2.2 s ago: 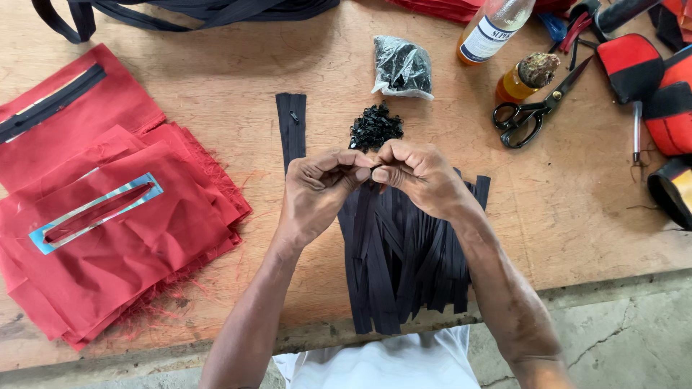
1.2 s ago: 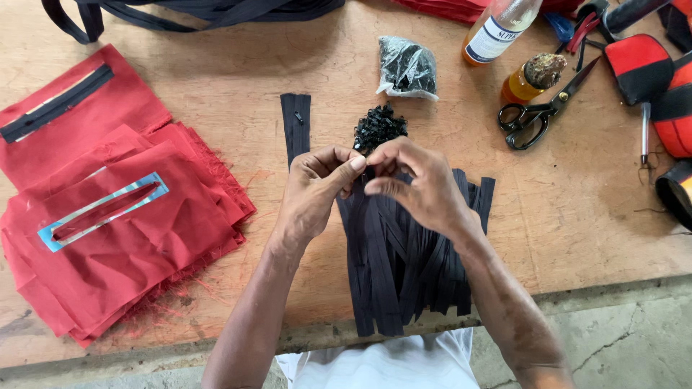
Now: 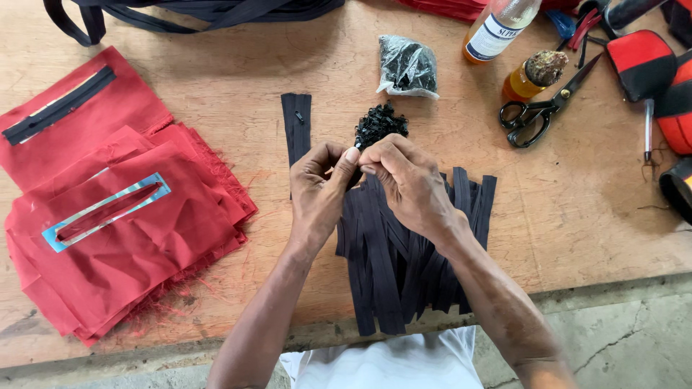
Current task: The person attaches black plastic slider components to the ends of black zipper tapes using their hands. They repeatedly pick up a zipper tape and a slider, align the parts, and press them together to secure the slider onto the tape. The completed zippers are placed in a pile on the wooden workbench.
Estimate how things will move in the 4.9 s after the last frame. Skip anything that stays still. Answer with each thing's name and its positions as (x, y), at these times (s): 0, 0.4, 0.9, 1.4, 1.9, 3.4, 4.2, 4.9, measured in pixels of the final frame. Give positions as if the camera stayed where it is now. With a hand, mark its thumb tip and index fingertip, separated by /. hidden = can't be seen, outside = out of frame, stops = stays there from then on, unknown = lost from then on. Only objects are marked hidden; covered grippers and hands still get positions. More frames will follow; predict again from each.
black zipper tape: (345, 214) (349, 212) (345, 216) (337, 215) (351, 215) (344, 188) (348, 188) (300, 171)
left hand: (354, 149)/(358, 161) (356, 154)/(361, 158) (358, 150)/(364, 151) (355, 157)/(361, 165) (332, 134)/(356, 153) (320, 144)/(350, 156) (348, 147)/(348, 143) (312, 133)/(290, 95)
right hand: (365, 163)/(365, 162) (370, 162)/(370, 154) (370, 155)/(367, 156) (365, 172)/(364, 168) (368, 164)/(367, 158) (356, 159)/(358, 158) (350, 177)/(354, 173) (384, 218)/(387, 205)

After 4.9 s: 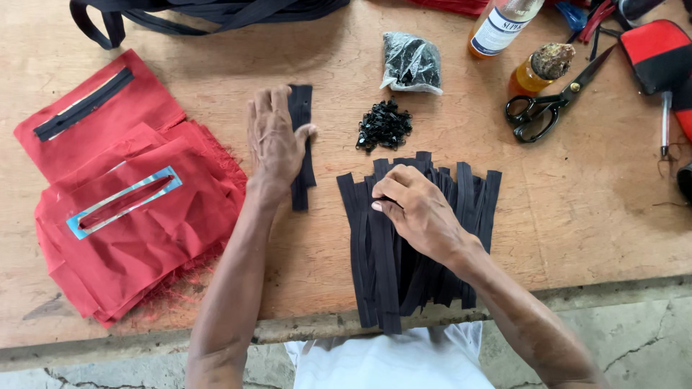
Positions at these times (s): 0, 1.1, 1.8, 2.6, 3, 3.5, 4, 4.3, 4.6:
black zipper tape: (297, 162) (291, 136) (285, 131) stops
black zipper tape: hidden hidden (385, 207) (361, 223) (357, 226) (348, 204) (346, 201) (350, 200) (351, 205)
small black zipper slider: hidden hidden hidden hidden hidden hidden hidden (374, 178) (364, 158)
left hand: (310, 127)/(289, 90) (310, 100)/(284, 101) (383, 178)/(380, 160) (370, 176)/(372, 176) (367, 172)/(368, 180) (340, 155)/(344, 150) (345, 155)/(342, 145) (351, 159)/(349, 148) (359, 163)/(351, 148)
right hand: (374, 207)/(377, 195) (390, 205)/(389, 192) (410, 151)/(396, 153) (375, 182)/(379, 173) (368, 182)/(375, 179) (370, 154)/(368, 147) (378, 143)/(379, 147) (382, 169)/(375, 167) (370, 160)/(368, 152)

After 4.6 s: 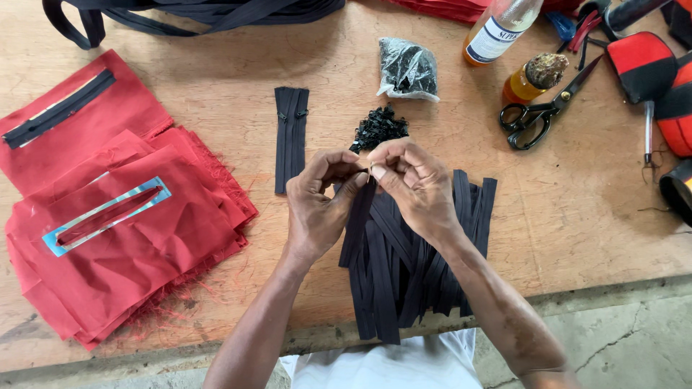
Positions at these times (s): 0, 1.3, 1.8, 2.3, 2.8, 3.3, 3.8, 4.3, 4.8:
left hand: (364, 175)/(357, 159) (360, 174)/(354, 148) (357, 176)/(360, 160) (361, 181)/(364, 164) (361, 180)/(365, 160) (362, 180)/(365, 163) (362, 180)/(366, 164) (363, 178)/(363, 158) (346, 161)/(357, 165)
right hand: (376, 171)/(374, 163) (384, 169)/(383, 141) (377, 177)/(373, 179) (379, 180)/(376, 178) (379, 175)/(377, 177) (378, 176)/(377, 176) (377, 176)/(377, 178) (376, 176)/(376, 176) (366, 179)/(370, 180)

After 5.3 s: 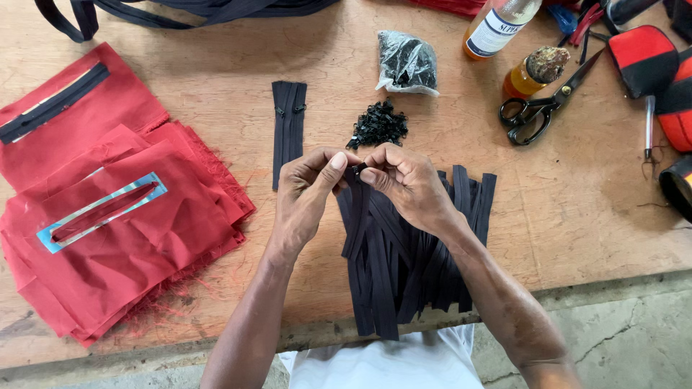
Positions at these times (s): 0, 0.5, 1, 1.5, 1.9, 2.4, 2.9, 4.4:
left hand: (343, 157)/(357, 163) (356, 169)/(354, 157) (355, 176)/(358, 159) (356, 176)/(358, 159) (356, 175)/(359, 158) (357, 177)/(359, 165) (344, 160)/(359, 160) (356, 162)/(360, 164)

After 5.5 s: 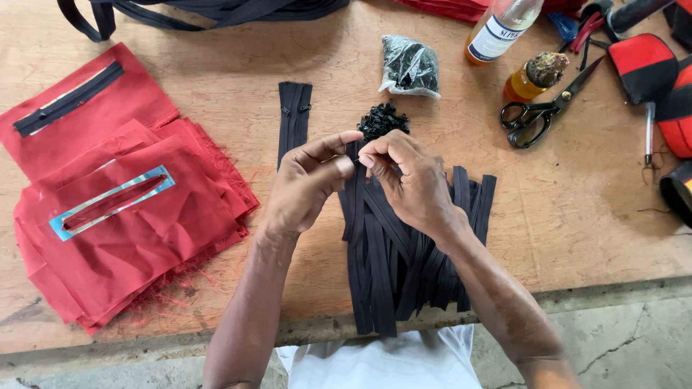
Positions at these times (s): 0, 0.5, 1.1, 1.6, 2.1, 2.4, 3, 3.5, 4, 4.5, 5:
black zipper tape: (351, 192) (336, 186) (341, 185) (345, 189) (345, 191) (353, 199) (355, 204) (355, 203) (355, 202) (354, 205) (340, 212)
small black zipper slider: hidden hidden hidden hidden (353, 157) (359, 163) (361, 172) (361, 171) (359, 171) (359, 173) (348, 175)
left hand: (345, 160)/(359, 138) (338, 166)/(321, 127) (341, 163)/(331, 126) (347, 170)/(342, 135) (349, 176)/(345, 139) (353, 178)/(352, 149) (348, 174)/(351, 158) (348, 174)/(350, 155) (348, 175)/(350, 156) (348, 171)/(351, 159) (344, 152)/(348, 158)
right hand: (363, 159)/(366, 156) (379, 208)/(383, 195) (345, 158)/(342, 140) (346, 148)/(349, 143) (354, 151)/(358, 134) (364, 160)/(360, 150) (364, 169)/(363, 166) (365, 170)/(364, 166) (364, 170)/(363, 166) (361, 171)/(360, 165) (344, 188)/(353, 172)

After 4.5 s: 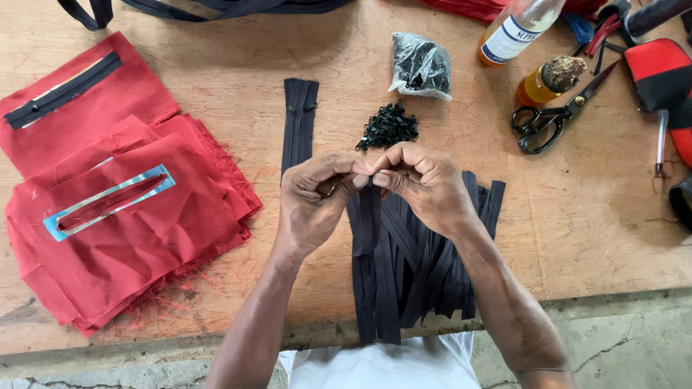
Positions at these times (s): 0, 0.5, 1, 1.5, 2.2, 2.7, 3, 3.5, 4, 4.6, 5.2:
black zipper tape: (368, 213) (352, 220) (354, 198) (367, 186) (359, 195) (349, 181) (309, 150) (303, 139) stops
black zipper tape: (400, 229) (400, 229) (400, 229) (400, 229) (400, 229) (400, 229) (400, 229) (400, 231) (400, 229) (393, 230) (371, 207)
small black zipper slider: (371, 177) (359, 179) (359, 178) (368, 162) (361, 172) (339, 155) (326, 145) (303, 126) stops
left hand: (364, 180)/(368, 167) (360, 159)/(363, 165) (355, 146)/(359, 154) (319, 138)/(369, 158) (355, 157)/(357, 156) (349, 151)/(352, 151) (312, 93)/(301, 96) (375, 160)/(372, 166) (397, 199)/(395, 182) (379, 183)/(379, 184) (344, 152)/(341, 149)
right hand: (375, 178)/(374, 171) (358, 197)/(369, 181) (381, 178)/(376, 176) (379, 162)/(378, 161) (369, 174)/(370, 171) (379, 197)/(378, 190) (432, 177)/(431, 169) (396, 239)/(419, 231) (402, 200)/(410, 185) (385, 182)/(389, 177) (376, 158)/(374, 153)

